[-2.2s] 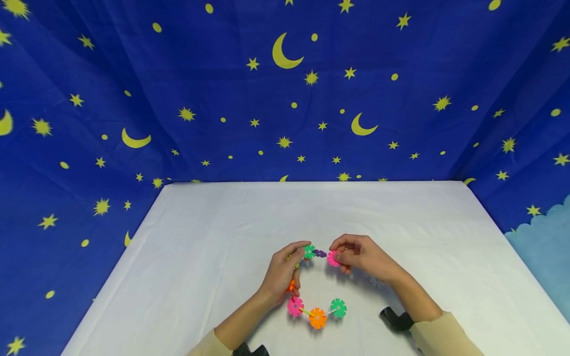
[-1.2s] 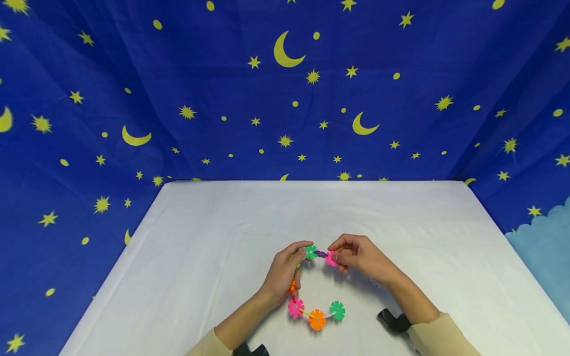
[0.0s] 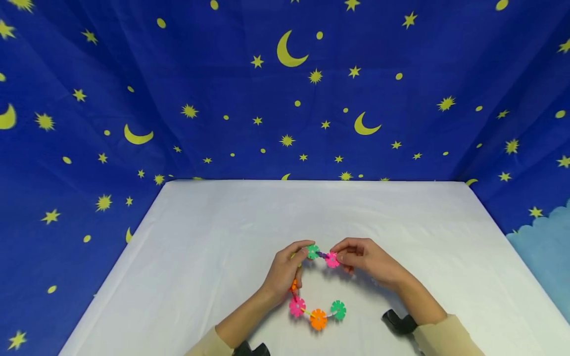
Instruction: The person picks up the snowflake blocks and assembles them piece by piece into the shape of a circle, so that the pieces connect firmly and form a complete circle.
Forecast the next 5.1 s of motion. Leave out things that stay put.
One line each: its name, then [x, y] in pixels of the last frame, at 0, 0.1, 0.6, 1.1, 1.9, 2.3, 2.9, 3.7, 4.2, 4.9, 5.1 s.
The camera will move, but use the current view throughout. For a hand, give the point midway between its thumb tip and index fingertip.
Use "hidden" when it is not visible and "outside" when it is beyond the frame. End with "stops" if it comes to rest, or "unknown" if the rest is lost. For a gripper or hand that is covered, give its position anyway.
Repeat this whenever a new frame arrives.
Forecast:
pink snowflake block: [332, 260] [331, 258] [330, 256] [330, 257] [329, 257] [330, 257] [330, 256] [331, 253] [325, 251] stops
white snowflake block: [377, 280] [377, 280] [377, 280] [377, 280] [373, 267] [360, 264] [343, 267] [341, 259] [337, 258] stops
right hand: [334, 256] [334, 254] [352, 257] [370, 280] [370, 271] [355, 268] [343, 274] [336, 263] [334, 262] stops

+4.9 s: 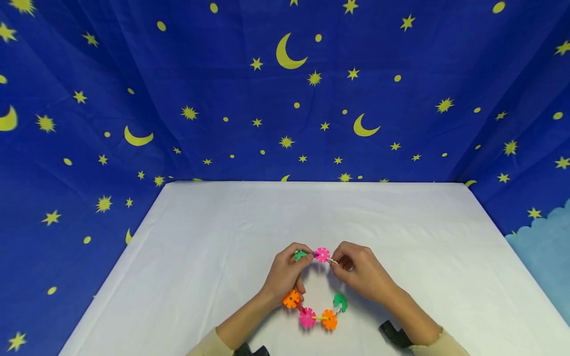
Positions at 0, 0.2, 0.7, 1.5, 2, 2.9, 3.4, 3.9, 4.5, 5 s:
multicolored snowflake block ring: [311, 293] [311, 293] [313, 292] [308, 278] [310, 276] [310, 278] [310, 280] [310, 282] [315, 274] [320, 267]
pink snowflake block: [322, 255] [322, 254] [322, 256] [311, 242] [313, 246] [316, 249] [317, 251] [318, 254] [320, 248] [327, 242]
white snowflake block: [333, 261] [334, 261] [331, 261] [320, 249] [322, 254] [325, 257] [325, 259] [326, 262] [329, 256] [336, 249]
left hand: [311, 256] [313, 253] [313, 254] [300, 242] [303, 242] [307, 246] [308, 248] [310, 251] [304, 243] [294, 237]
right hand: [330, 265] [330, 266] [330, 266] [334, 279] [335, 270] [331, 268] [332, 269] [331, 271] [333, 260] [339, 254]

